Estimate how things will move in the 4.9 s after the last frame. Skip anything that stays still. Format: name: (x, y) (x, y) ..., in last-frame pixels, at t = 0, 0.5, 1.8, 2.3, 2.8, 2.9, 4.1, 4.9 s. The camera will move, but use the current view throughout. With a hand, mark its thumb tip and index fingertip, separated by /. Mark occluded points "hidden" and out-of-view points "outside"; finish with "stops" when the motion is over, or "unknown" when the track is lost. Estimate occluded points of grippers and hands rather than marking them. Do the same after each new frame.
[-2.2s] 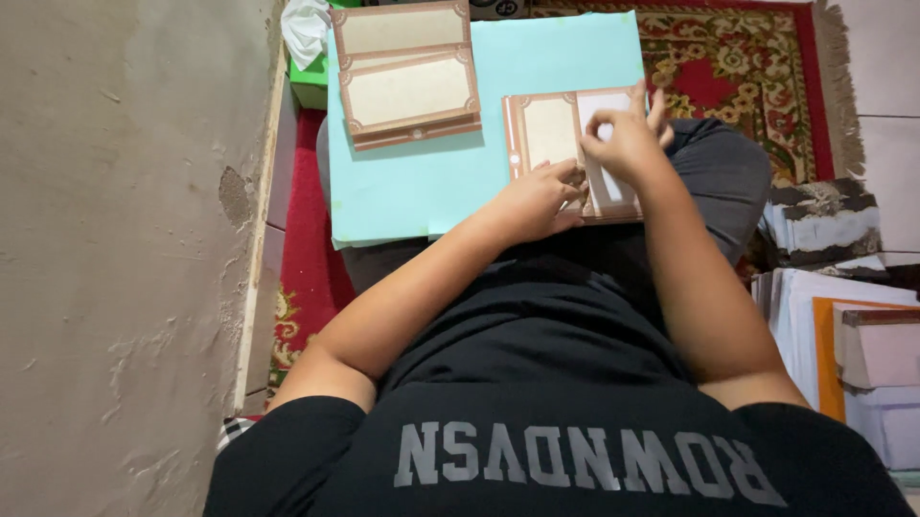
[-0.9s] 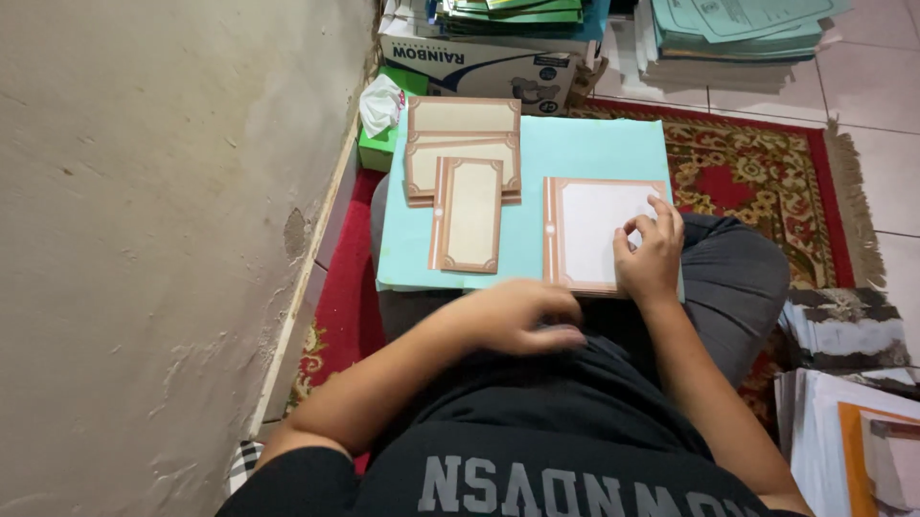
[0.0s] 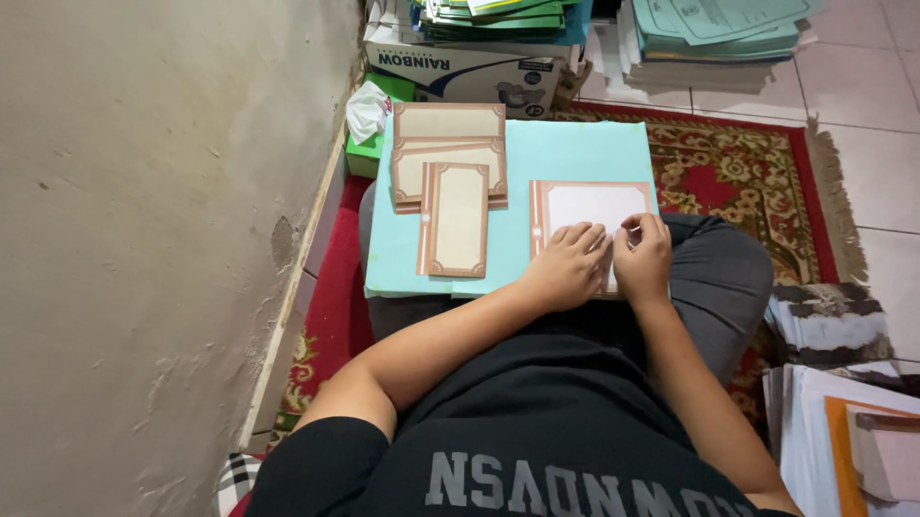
left hand: (602, 273)/(609, 241) (600, 280)/(601, 238) (606, 242)/(595, 244) (609, 242)/(600, 244) (606, 241)/(599, 240) (603, 238)/(596, 237) (602, 280)/(599, 225) (592, 276)/(600, 225)
right hand: (623, 232)/(626, 229) (630, 252)/(660, 239) (614, 237)/(610, 226) (609, 241)/(604, 227) (613, 239)/(607, 225) (621, 234)/(617, 221) (636, 228)/(623, 228) (599, 287)/(587, 245)

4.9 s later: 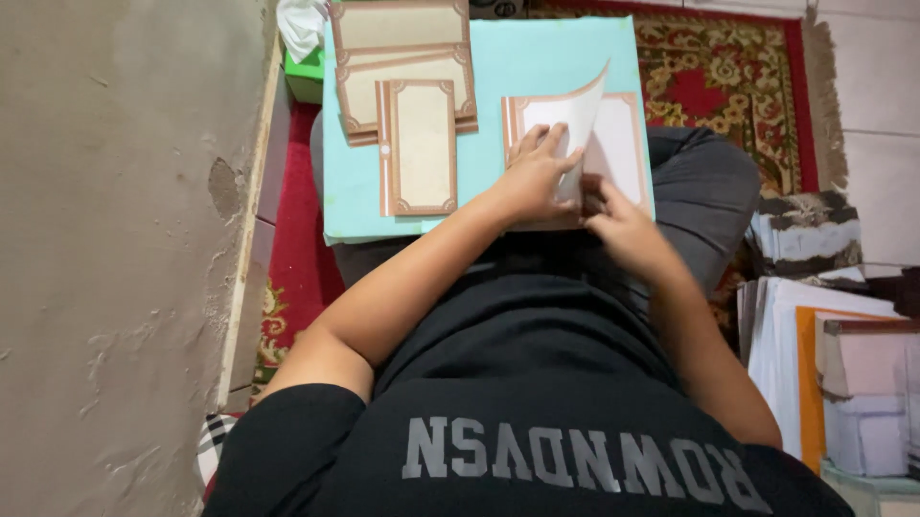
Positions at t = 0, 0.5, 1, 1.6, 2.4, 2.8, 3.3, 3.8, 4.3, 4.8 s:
brown-bordered cream invitation card: (566, 155) (546, 159) (543, 167) stops
left hand: (574, 210)/(582, 152) (571, 173)/(583, 146) (572, 153)/(577, 115) (563, 155)/(555, 107) stops
right hand: (583, 224)/(569, 177) (564, 248)/(567, 186) (581, 212)/(575, 169) (586, 199)/(579, 149) (580, 160)/(566, 116) (581, 189)/(575, 138) (569, 150)/(577, 109) (568, 150)/(575, 107) (567, 156)/(569, 113) (564, 153)/(564, 111)

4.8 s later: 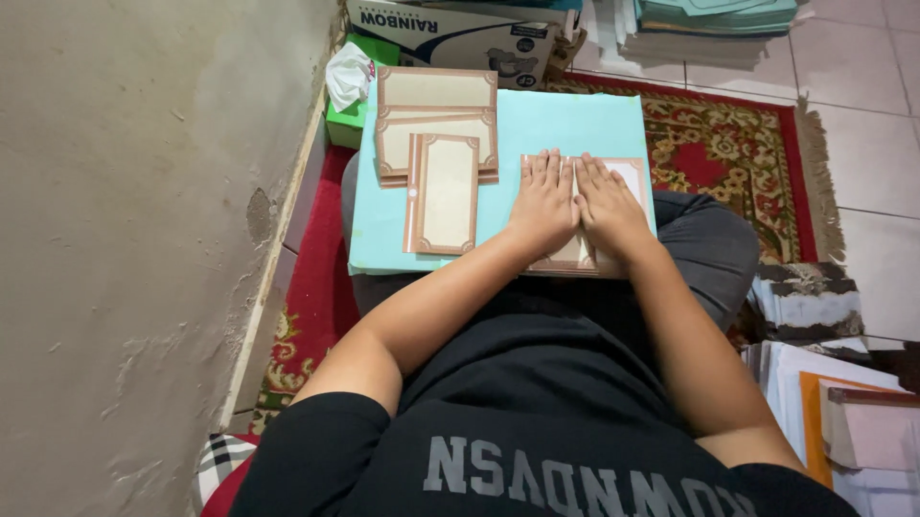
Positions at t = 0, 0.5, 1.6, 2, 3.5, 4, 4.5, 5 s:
right hand: (575, 199)/(577, 162) (575, 185)/(580, 151) (582, 236)/(593, 197) (582, 189)/(587, 153) (581, 216)/(582, 176) (584, 210)/(587, 173) (586, 226)/(587, 188) (587, 230)/(587, 192)

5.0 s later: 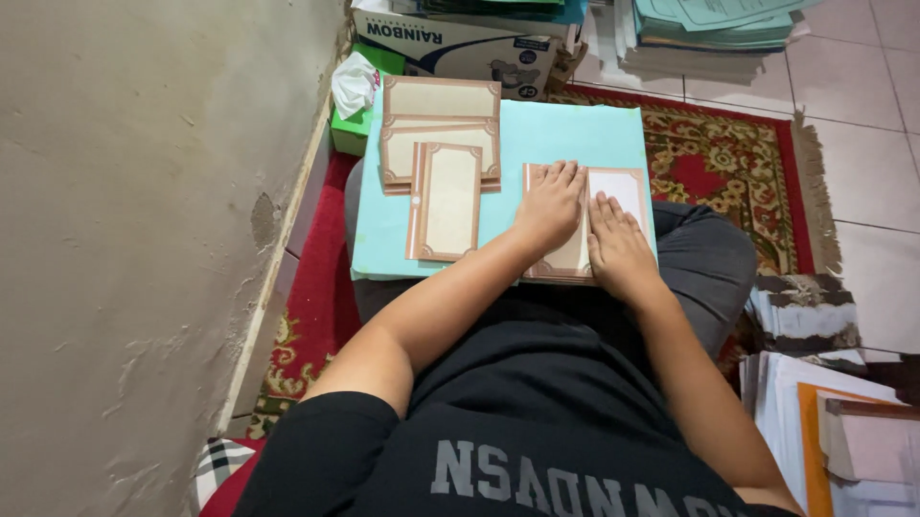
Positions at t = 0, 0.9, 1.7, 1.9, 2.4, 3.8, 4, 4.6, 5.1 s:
brown-bordered cream invitation card: (558, 221) (559, 220) (558, 221) (558, 220) (558, 220) (557, 221) (560, 221) (533, 179) (451, 191)
left hand: (575, 201)/(582, 172) (576, 201)/(584, 172) (576, 202)/(585, 172) (576, 203)/(582, 170) (576, 200)/(582, 170) (591, 245)/(598, 236) (599, 281)/(597, 260) (542, 240)/(552, 236) (506, 267)/(523, 223)
right hand: (589, 240)/(589, 202) (590, 235)/(597, 196) (589, 215)/(591, 180) (592, 239)/(590, 201) (594, 236)/(589, 198) (614, 221)/(615, 178) (620, 221)/(625, 177) (606, 223)/(618, 179) (607, 224)/(615, 184)

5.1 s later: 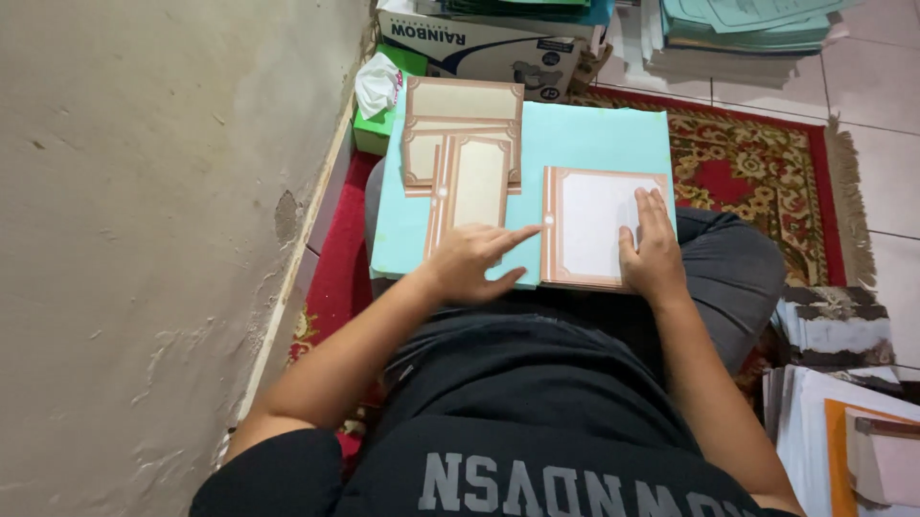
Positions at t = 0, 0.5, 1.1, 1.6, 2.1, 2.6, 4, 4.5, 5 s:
left hand: (523, 272)/(542, 228) (612, 362)/(601, 352) (613, 259)/(611, 240) (608, 252)/(612, 229) (607, 251)/(611, 230) (613, 223)/(601, 249) (619, 221)/(599, 236) (599, 225)/(601, 221) (605, 271)/(608, 225)
right hand: (627, 231)/(637, 191) (619, 226)/(619, 222) (640, 233)/(648, 232) (640, 241)/(667, 231) (672, 234)/(676, 203) (621, 234)/(621, 207) (637, 249)/(656, 194) (648, 232)/(634, 224) (638, 235)/(636, 220)

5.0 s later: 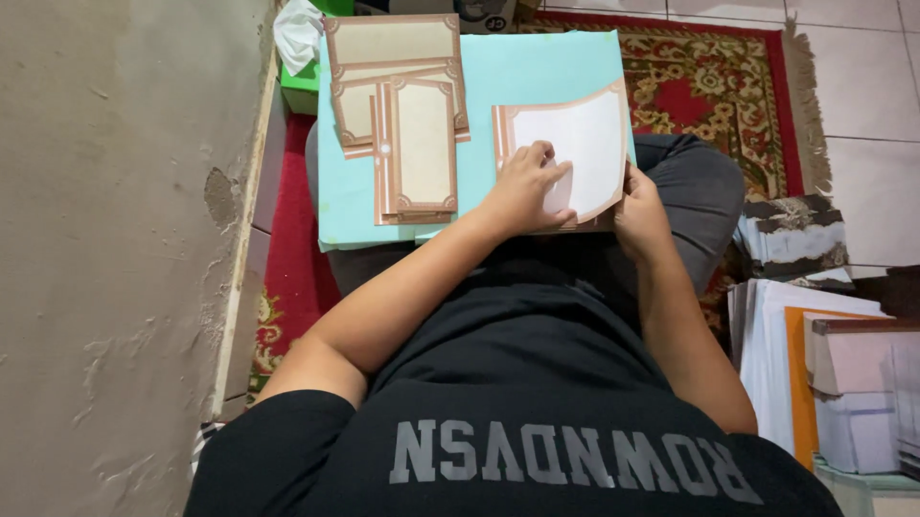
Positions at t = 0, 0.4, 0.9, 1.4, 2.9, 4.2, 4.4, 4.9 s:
brown-bordered cream invitation card: (563, 161) (561, 160) (537, 164) stops
left hand: (570, 215)/(569, 166) (568, 214)/(567, 167) (566, 170)/(568, 142) (562, 161)/(563, 124) (557, 164)/(553, 123) (587, 224)/(592, 169) (548, 250)/(585, 193) (551, 244)/(580, 207)
right hand: (600, 173)/(596, 158) (584, 227)/(574, 212) (568, 244)/(559, 203) (573, 181)/(565, 136) (570, 172)/(566, 127) (603, 140)/(595, 103) (602, 138)/(594, 104) (597, 130)/(596, 100)

